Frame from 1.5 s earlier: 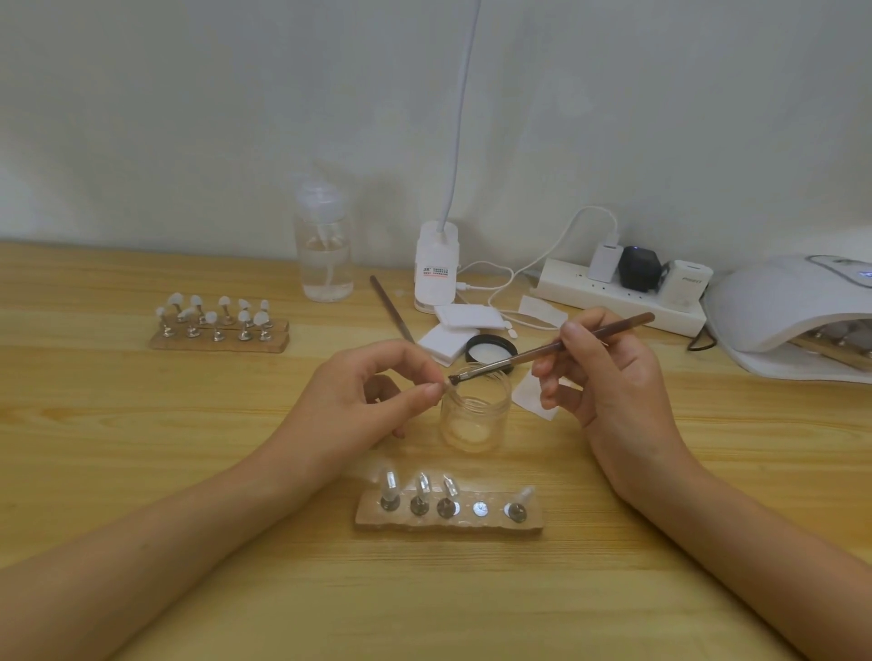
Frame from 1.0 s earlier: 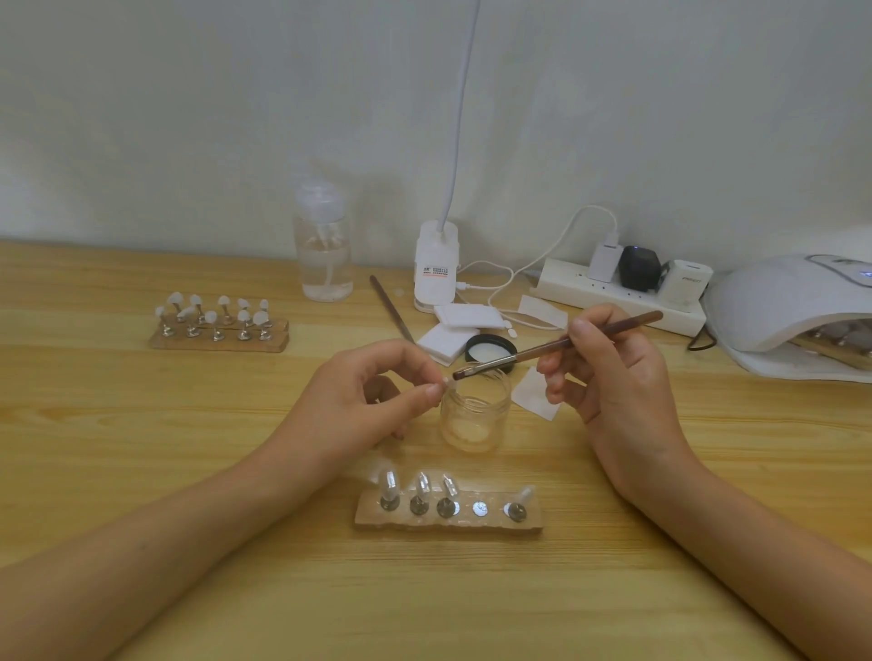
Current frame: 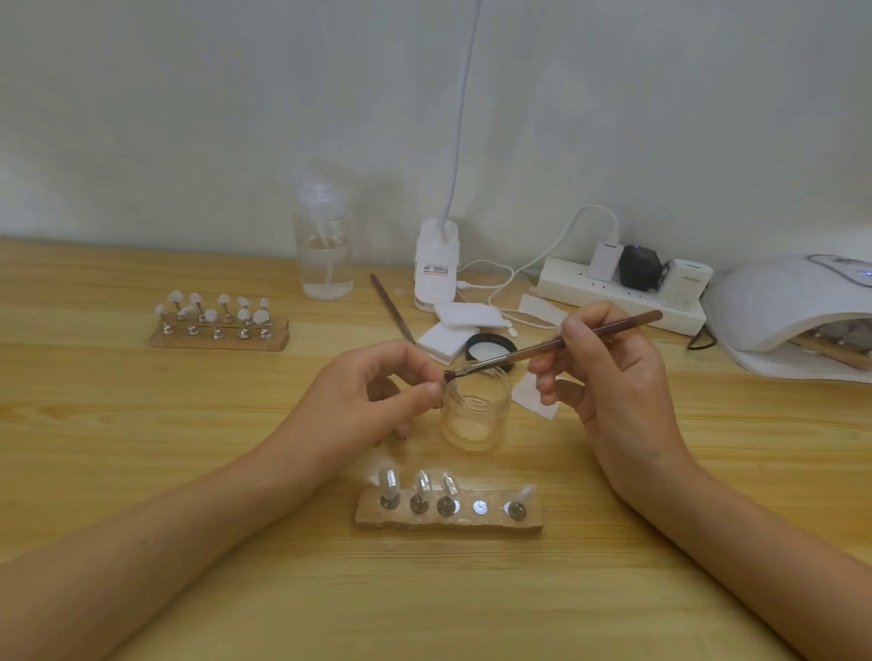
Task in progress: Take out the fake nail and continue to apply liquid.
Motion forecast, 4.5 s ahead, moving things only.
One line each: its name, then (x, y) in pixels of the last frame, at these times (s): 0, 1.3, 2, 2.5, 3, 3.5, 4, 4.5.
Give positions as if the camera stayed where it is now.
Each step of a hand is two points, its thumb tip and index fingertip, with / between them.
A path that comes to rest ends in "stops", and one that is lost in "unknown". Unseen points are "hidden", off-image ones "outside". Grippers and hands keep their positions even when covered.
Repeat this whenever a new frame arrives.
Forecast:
brown nail brush: (553, 345) (561, 348) (561, 347) (551, 346) (560, 344) (554, 346) (567, 342) (597, 345)
right hand: (568, 320)/(562, 333) (567, 322)/(565, 339) (570, 322)/(570, 335) (565, 314)/(562, 333) (576, 325)/(567, 334) (560, 319)/(562, 334) (572, 313)/(574, 330) (604, 318)/(604, 334)

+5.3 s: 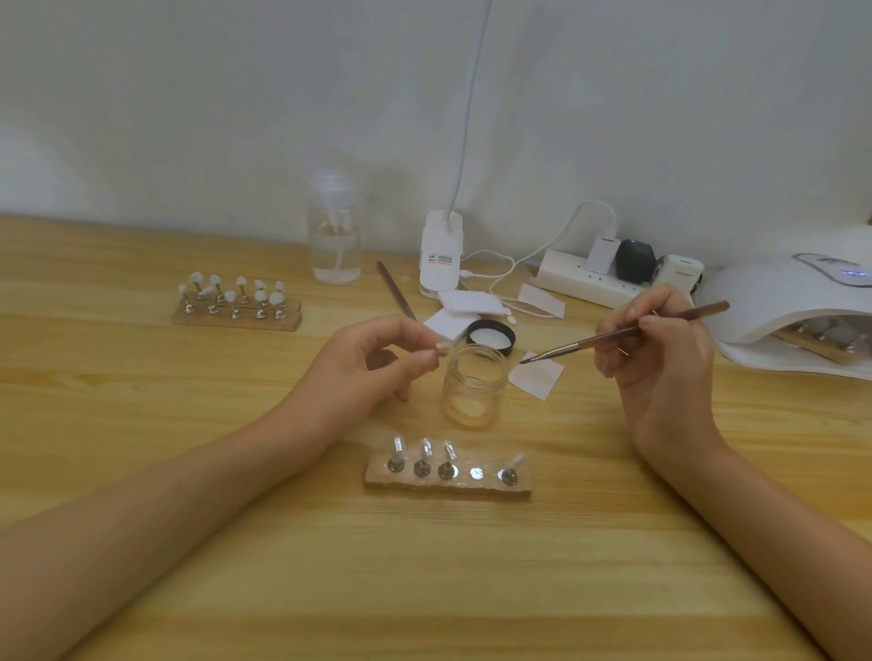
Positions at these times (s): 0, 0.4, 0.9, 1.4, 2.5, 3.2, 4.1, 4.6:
brown nail brush: (623, 333) (602, 336) (596, 338) (619, 277) (557, 380) (625, 266) (563, 333) (567, 336)
fake nail on metal stand: (441, 349) (418, 342) (488, 471) stops
fake nail on metal stand: (511, 472) (511, 472) (511, 472) (511, 472) (498, 407) (415, 297) (444, 345) (451, 361)
left hand: (441, 356)/(444, 354) (430, 356)/(427, 352) (497, 475)/(490, 459) (467, 501)/(473, 441) (438, 402)/(451, 382) (420, 312)/(422, 293) (445, 357)/(442, 347) (448, 369)/(444, 365)
right hand: (633, 322)/(628, 322) (611, 324)/(607, 325) (606, 321)/(601, 324) (616, 271)/(604, 270) (488, 408)/(491, 406) (603, 239)/(553, 267) (539, 326)/(545, 333) (558, 327)/(570, 339)

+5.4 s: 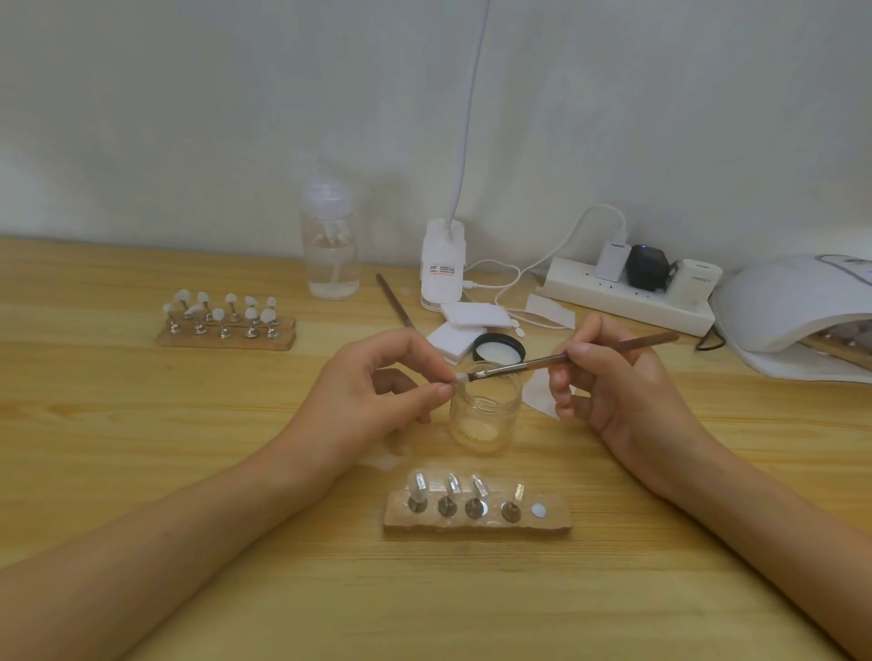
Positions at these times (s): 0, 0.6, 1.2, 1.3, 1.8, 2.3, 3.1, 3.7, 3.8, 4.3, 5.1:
fake nail on metal stand: (459, 382) (459, 381) (459, 383) (460, 383) (449, 359) (455, 376) stops
left hand: (454, 390)/(452, 386) (457, 393)/(448, 390) (457, 393)/(452, 388) (459, 393)/(454, 388) (439, 359)/(447, 365) (449, 379)/(454, 379) stops
right hand: (559, 348)/(576, 361) (564, 349)/(577, 363) (554, 346)/(573, 362) (564, 345)/(581, 360) (577, 334)/(575, 343) (576, 337)/(576, 349) (572, 336)/(580, 355) (567, 331)/(580, 356) (579, 331)/(583, 352) (570, 334)/(575, 353) (577, 331)/(585, 349)

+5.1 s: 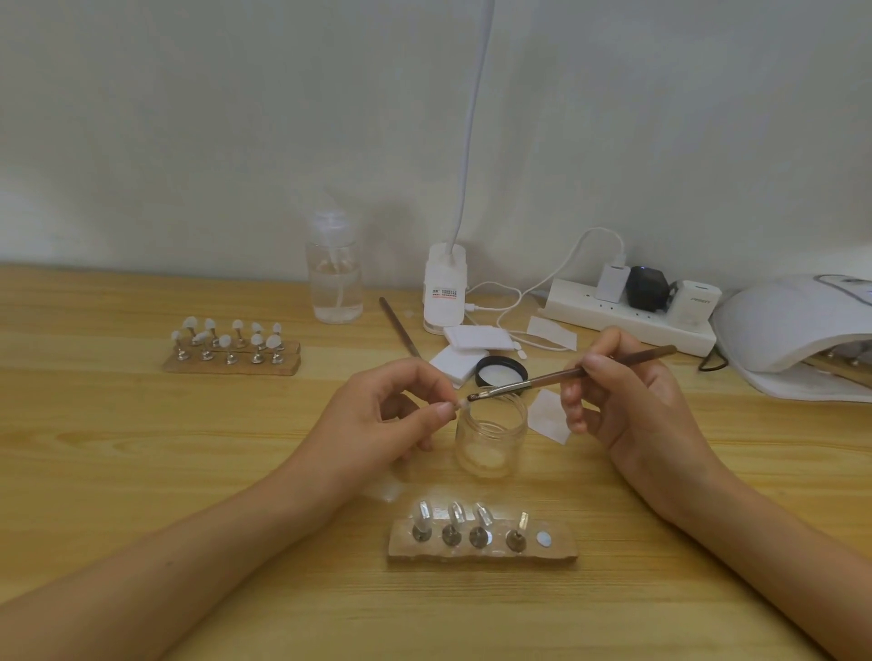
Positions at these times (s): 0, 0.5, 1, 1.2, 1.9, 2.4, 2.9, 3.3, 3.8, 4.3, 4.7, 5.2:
brown nail brush: (572, 372) (574, 375) (583, 371) (573, 376) (604, 370) (585, 372) (580, 376) (585, 378) (591, 378) (634, 364) (656, 381) (645, 435)
right hand: (578, 356)/(586, 375) (578, 358)/(585, 377) (586, 355)/(590, 373) (574, 360)/(581, 375) (605, 350)/(611, 369) (590, 354)/(595, 374) (587, 359)/(593, 376) (590, 358)/(595, 373) (594, 358)/(604, 375) (633, 353)/(643, 358) (653, 361)/(667, 364) (650, 451)/(613, 435)

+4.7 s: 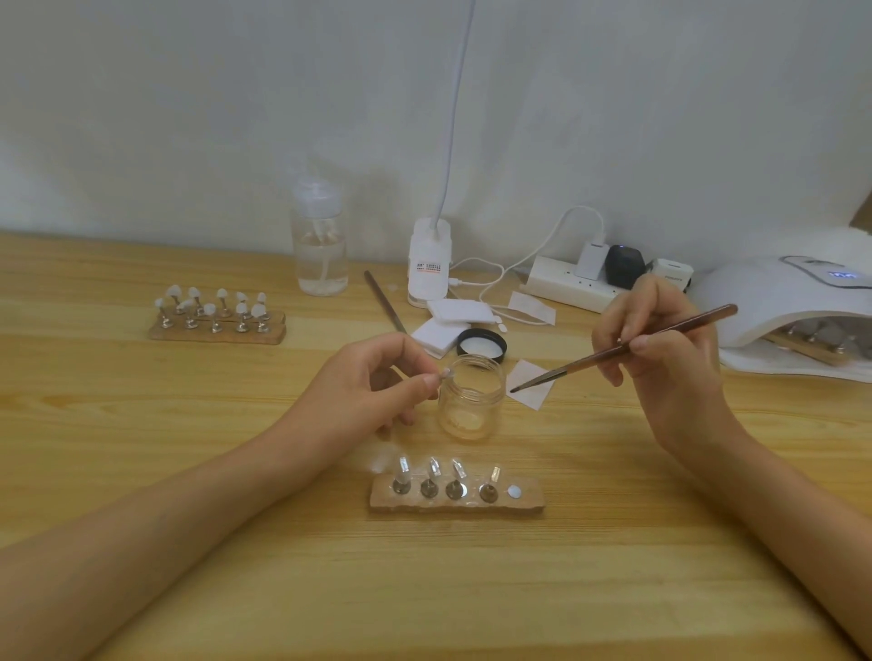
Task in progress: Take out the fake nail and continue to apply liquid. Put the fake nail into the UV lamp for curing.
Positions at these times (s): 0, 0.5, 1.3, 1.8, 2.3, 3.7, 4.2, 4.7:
brown nail brush: (623, 349) (611, 399) (578, 444) stops
cardboard nail holder strip: (456, 493) (456, 493) (456, 493) (456, 493) (456, 493) (740, 387) (749, 387) (749, 387)
cardboard nail holder strip: (807, 345) (807, 345) (807, 345) (807, 345) (807, 345) (807, 345) (809, 348) outside
fake nail on metal stand: (444, 375) (442, 374) (439, 361) (442, 360) (522, 482) (820, 386) stops
left hand: (437, 379)/(435, 382) (434, 375)/(440, 375) (435, 366)/(453, 368) (443, 357)/(422, 362) (406, 322)/(421, 373) (729, 451)/(716, 407) (728, 442)/(721, 397) (731, 441)/(719, 396)
right hand: (621, 330)/(632, 332) (613, 412)/(582, 399) (498, 371)/(481, 357) (431, 382)/(441, 374) (517, 496)/(534, 487) (775, 414)/(786, 393) (815, 362)/(834, 350) outside

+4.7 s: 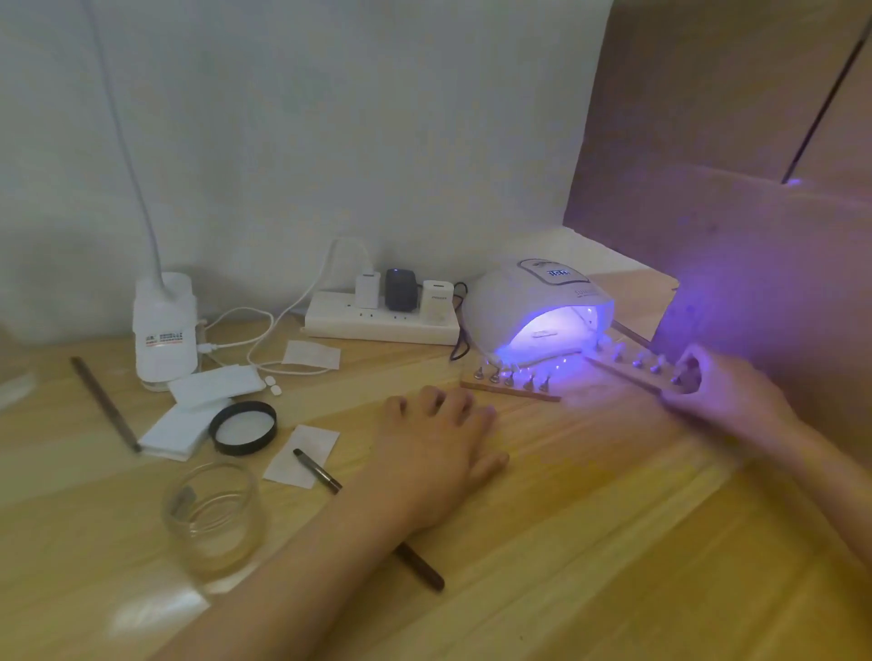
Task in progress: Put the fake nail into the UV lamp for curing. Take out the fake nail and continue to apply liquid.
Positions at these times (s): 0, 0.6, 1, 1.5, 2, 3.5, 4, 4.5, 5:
cardboard nail holder strip: (510, 387) (510, 387) (510, 387) (510, 387) (510, 385) (554, 329) stops
cardboard nail holder strip: (635, 369) (638, 346) (631, 335) (650, 287) (650, 287) (650, 287) (650, 287) hidden hidden
left hand: (503, 447)/(492, 402) (503, 450)/(494, 403) (503, 447)/(495, 403) (503, 448)/(495, 402) (503, 450)/(496, 403) (504, 448)/(494, 403) (499, 441)/(508, 426) outside outside
right hand: (661, 397)/(683, 383) (616, 350)/(655, 372) (628, 354)/(637, 361) (626, 347)/(625, 329) (550, 401)/(545, 381) (557, 267)/(545, 260) (505, 347)/(481, 351) outside outside

